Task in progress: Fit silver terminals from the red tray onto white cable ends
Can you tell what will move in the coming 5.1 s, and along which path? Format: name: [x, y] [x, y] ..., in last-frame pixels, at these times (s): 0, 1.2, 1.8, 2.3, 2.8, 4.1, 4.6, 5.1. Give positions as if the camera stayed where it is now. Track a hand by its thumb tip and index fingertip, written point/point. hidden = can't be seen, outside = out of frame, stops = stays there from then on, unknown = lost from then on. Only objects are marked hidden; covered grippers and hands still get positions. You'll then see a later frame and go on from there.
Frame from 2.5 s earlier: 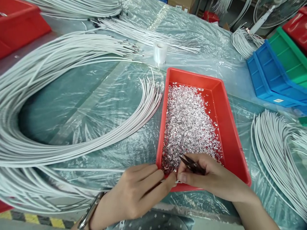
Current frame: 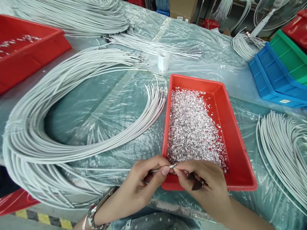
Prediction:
black thread snips: [196, 181] [195, 173] [195, 172] [198, 171] [220, 147] [215, 156] [213, 157] [211, 159]
white cable: [171, 167] [170, 165] [170, 164] [171, 164] [169, 162] [164, 215] [108, 195] outside
left hand: [168, 169]/[169, 178] [169, 167]/[172, 174] [169, 168]/[173, 172] [168, 170]/[175, 169] [166, 165]/[170, 174] [150, 215]/[159, 210] [144, 191]/[145, 184] [98, 180]/[106, 169]
right hand: [177, 170]/[176, 177] [180, 168]/[176, 176] [180, 169]/[176, 175] [179, 168]/[178, 175] [199, 147]/[194, 147] [199, 148]/[198, 163] [194, 152]/[194, 158] [195, 152]/[196, 162]

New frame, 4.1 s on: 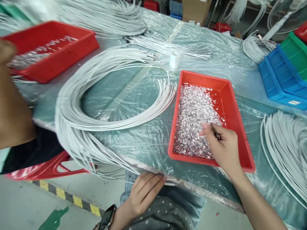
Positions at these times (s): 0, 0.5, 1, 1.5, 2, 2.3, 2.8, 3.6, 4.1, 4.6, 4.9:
black thread snips: [216, 133] [214, 134] [213, 135] [212, 135] [208, 133] [208, 133] [209, 133] [217, 127] [223, 129] [215, 131] [215, 130]
white cable: [169, 184] [121, 169] [100, 201] hidden hidden hidden hidden hidden hidden hidden hidden
white cable: hidden hidden hidden hidden hidden [167, 105] [200, 87] [207, 125] stops
left hand: [157, 184]/[165, 180] [150, 171]/[152, 165] [124, 141]/[129, 135] [147, 113]/[147, 113] [153, 115]/[154, 111] [169, 111]/[166, 110] [198, 92]/[192, 105] [205, 128]/[205, 132] [206, 124]/[202, 135] stops
right hand: [203, 126]/[202, 140] [198, 129]/[198, 137] [199, 128]/[199, 139] [201, 126]/[199, 139] [200, 128]/[201, 141] [200, 129]/[203, 141] [201, 129]/[203, 140] [217, 126]/[206, 130] [213, 129]/[211, 126] [205, 130]/[206, 133] [206, 132]/[206, 133]

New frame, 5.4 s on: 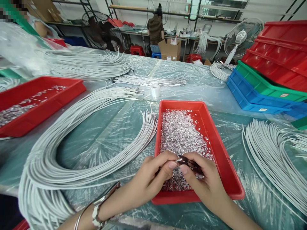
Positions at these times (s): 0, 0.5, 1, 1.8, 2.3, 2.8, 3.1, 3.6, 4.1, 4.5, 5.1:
black thread snips: [190, 165] [191, 168] [192, 155] [200, 175] [201, 172] [206, 169] [203, 168] [201, 165] [205, 163] [204, 165] [202, 169]
white cable: [177, 161] [178, 166] [175, 169] [186, 172] [187, 172] [187, 178] [187, 179] [186, 180] [179, 164] stops
left hand: [174, 163]/[178, 168] [176, 168]/[179, 174] [171, 168]/[173, 177] [180, 168]/[176, 183] [181, 174]/[183, 181] [179, 178]/[185, 182] [180, 176]/[187, 179] [179, 177]/[187, 179] [180, 164]/[183, 173] stops
right hand: [180, 166]/[181, 168] [179, 171]/[180, 173] [183, 157]/[183, 162] [190, 176]/[185, 174] [192, 177]/[190, 178] [188, 171]/[193, 179] [188, 173]/[193, 178] [187, 173]/[194, 178] [186, 163]/[186, 163] [185, 165]/[184, 167] [188, 170]/[186, 170]

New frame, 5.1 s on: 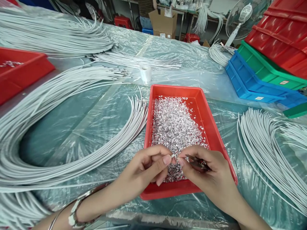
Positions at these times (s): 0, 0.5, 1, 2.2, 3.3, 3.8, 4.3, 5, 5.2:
black thread snips: [198, 164] [197, 165] [198, 167] [196, 168] [209, 140] [210, 139] [205, 140] [210, 141] [210, 142]
white cable: [173, 156] [173, 156] [173, 159] [173, 160] [171, 154] outside hidden hidden hidden
white cable: hidden hidden hidden hidden hidden hidden hidden [119, 130] [139, 129]
left hand: [173, 157]/[174, 168] [173, 158]/[174, 170] [174, 159]/[175, 169] [164, 166]/[176, 160] [169, 156]/[171, 171] unknown
right hand: [182, 164]/[180, 165] [180, 167]/[178, 168] [180, 169]/[179, 171] [180, 166]/[178, 170] [193, 136]/[201, 147] [195, 135]/[194, 141] [190, 137]/[190, 141] [196, 135]/[197, 146] [197, 134]/[196, 146]

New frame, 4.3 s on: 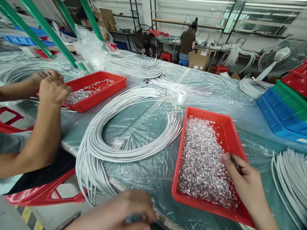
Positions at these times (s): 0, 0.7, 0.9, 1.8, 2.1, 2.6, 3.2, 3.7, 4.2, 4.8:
black thread snips: [236, 165] [241, 166] [242, 167] [237, 174] [234, 175] [227, 175] [222, 172] [224, 175] [224, 179] [227, 170]
white cable: hidden [165, 136] [180, 139] [215, 168] [211, 168] [211, 163] [211, 166] [212, 168] [211, 173] [208, 168]
left hand: [157, 202]/[161, 202] [162, 142]/[162, 141] [173, 146]/[171, 148] [213, 171]/[216, 175] [209, 170]/[213, 170] [211, 163]/[209, 175] [210, 163]/[208, 179] [209, 167]/[206, 181] [207, 174]/[212, 182] [205, 166]/[203, 184]
right hand: [222, 158]/[220, 162] [228, 156]/[228, 167] [230, 157]/[227, 167] [223, 165]/[225, 174] [221, 167]/[224, 177] [217, 170]/[216, 172] [216, 173]/[212, 168] [215, 174]/[211, 172] [215, 178]/[213, 183] [214, 168]/[212, 169]

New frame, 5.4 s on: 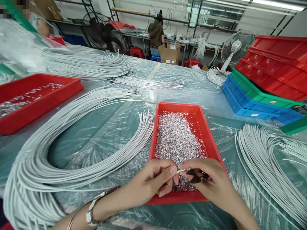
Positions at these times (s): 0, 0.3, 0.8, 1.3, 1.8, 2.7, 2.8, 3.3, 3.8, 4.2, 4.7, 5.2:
black thread snips: [198, 176] [199, 178] [197, 176] [194, 174] [195, 173] [197, 169] [197, 168] [198, 169] [203, 162] [204, 152] [204, 151] [199, 152]
white cable: [180, 171] [181, 174] [182, 172] [182, 177] [181, 181] [181, 183] [181, 182] [181, 185] [184, 192] [176, 172] outside hidden
left hand: [179, 167]/[176, 186] [178, 171]/[172, 189] [176, 172]/[178, 179] [178, 177]/[178, 184] [176, 180]/[177, 188] [180, 181]/[182, 181] [178, 179]/[183, 179] [173, 182]/[184, 182] [173, 184]/[185, 182] [173, 171]/[183, 182] unknown
right hand: [187, 176]/[177, 173] [187, 179]/[182, 177] [190, 179]/[186, 177] [189, 179]/[189, 182] [185, 177]/[189, 183] [182, 177]/[188, 180] [182, 175]/[189, 180] [183, 176]/[188, 181] [186, 160]/[189, 167] [193, 150]/[198, 159] [190, 149]/[195, 157] [187, 152]/[191, 158]

